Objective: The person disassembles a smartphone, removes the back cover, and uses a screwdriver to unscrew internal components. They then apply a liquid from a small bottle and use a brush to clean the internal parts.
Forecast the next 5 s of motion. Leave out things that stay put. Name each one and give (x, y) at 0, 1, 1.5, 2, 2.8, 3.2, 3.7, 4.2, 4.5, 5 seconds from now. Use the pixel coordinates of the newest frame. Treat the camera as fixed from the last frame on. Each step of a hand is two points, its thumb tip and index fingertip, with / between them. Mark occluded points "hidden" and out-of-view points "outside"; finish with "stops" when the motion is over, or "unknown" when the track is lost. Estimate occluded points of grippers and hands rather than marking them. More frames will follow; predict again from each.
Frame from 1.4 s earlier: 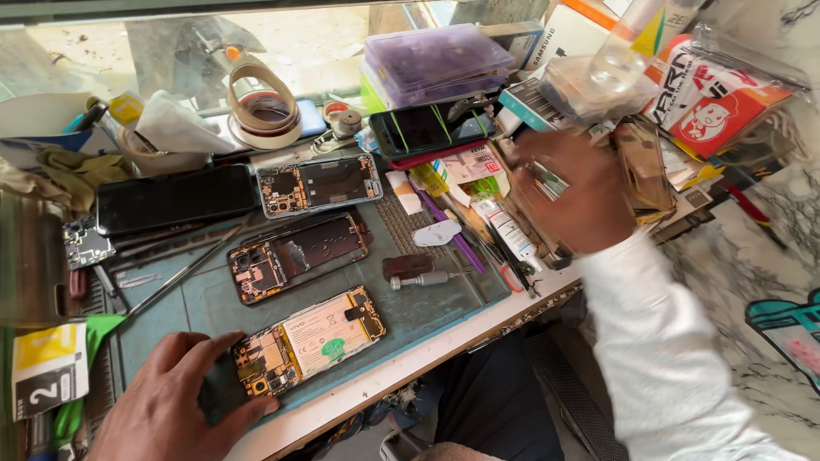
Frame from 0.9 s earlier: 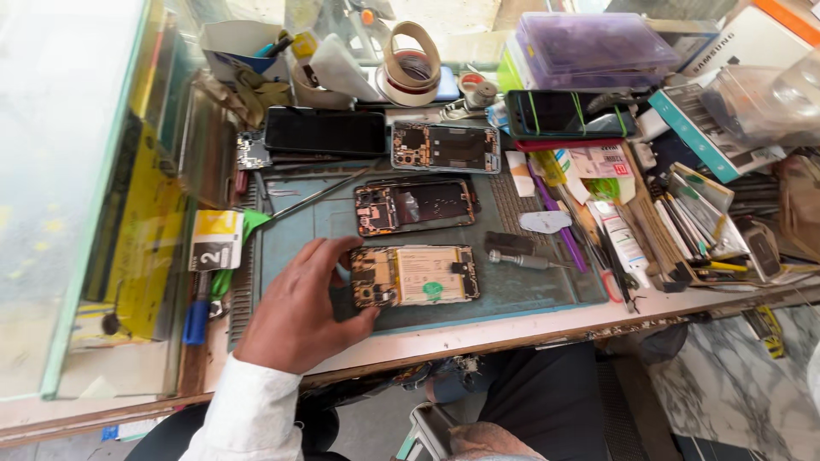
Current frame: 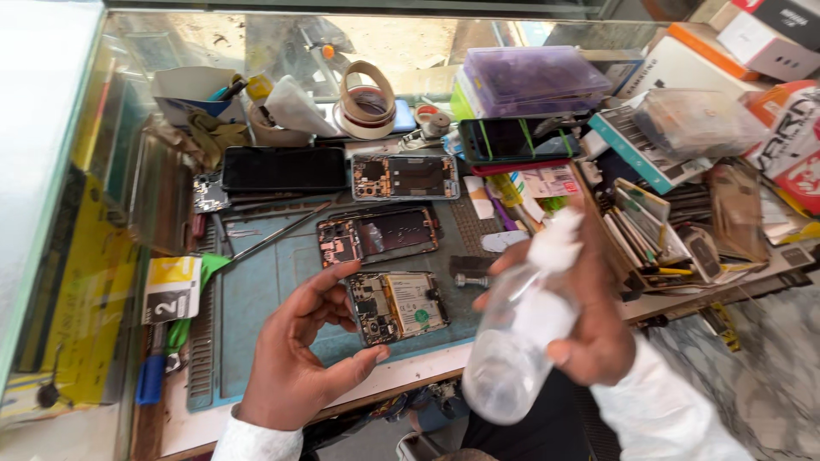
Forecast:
opened smartphone with white battery: (397, 306) (399, 308) (402, 313) (403, 315) (401, 311) (403, 303) (398, 300) (397, 302) (396, 300) (376, 297)
clear spray bottle: (523, 327) (495, 382) (470, 389) (472, 391) (493, 375) (740, 116) (621, 19) (609, 25) (583, 42) (583, 42)
purple toothbrush: (506, 220) (506, 220) (506, 220) (506, 220) (506, 220) (506, 220) (506, 220) (506, 220) (506, 220) (542, 231)
left hand: (383, 356)/(354, 267) (398, 368)/(360, 265) (406, 378)/(366, 269) (404, 382)/(370, 272) (397, 367)/(359, 267) (388, 350)/(356, 260) (379, 344)/(347, 257) (379, 345)/(352, 260) (380, 341)/(348, 259) (352, 333)/(320, 246)
right hand: (551, 342)/(574, 193) (516, 370)/(490, 245) (440, 401)/(430, 284) (447, 408)/(433, 289) (472, 393)/(480, 256) (742, 109)/outside outside outside (543, 234)/(544, 228) (557, 255)/(556, 228)

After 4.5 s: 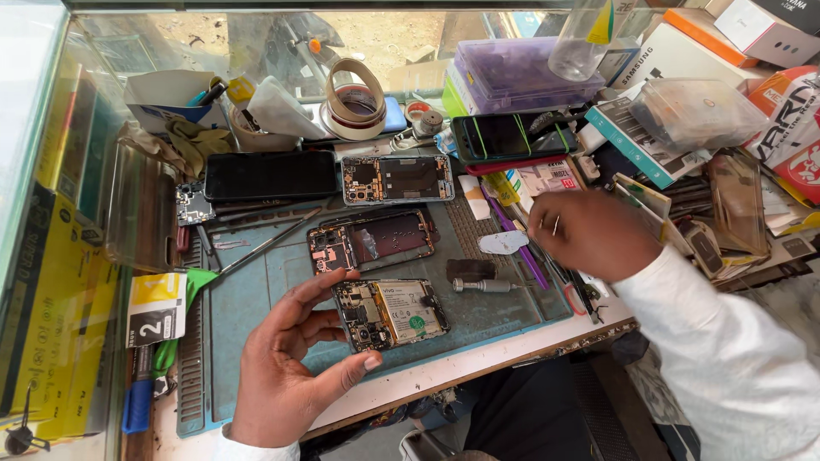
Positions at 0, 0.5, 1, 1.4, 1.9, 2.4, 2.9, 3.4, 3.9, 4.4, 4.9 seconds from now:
opened smartphone with white battery: (391, 314) (369, 311) (378, 312) (346, 314) (325, 316) (320, 318) (325, 316) (328, 315) stops
purple toothbrush: (512, 233) (540, 232) (464, 304) (425, 261) (372, 240) (372, 243) (375, 242) (381, 235) (377, 235) (382, 221) (381, 218)
left hand: (376, 357)/(340, 273) (346, 351)/(311, 261) (366, 363)/(326, 268) (312, 334)/(296, 256) (287, 338)/(290, 252) (284, 338)/(288, 252) (288, 339)/(291, 252) (290, 341)/(295, 252) stops
right hand: (539, 236)/(541, 230) (555, 256)/(553, 228) (494, 308)/(479, 283) (441, 263)/(412, 252) (400, 223)/(359, 239) (401, 224)/(363, 240) (396, 229)/(366, 237) (401, 230)/(368, 233) (397, 230)/(368, 235) (399, 221)/(373, 218) (398, 216)/(374, 215)

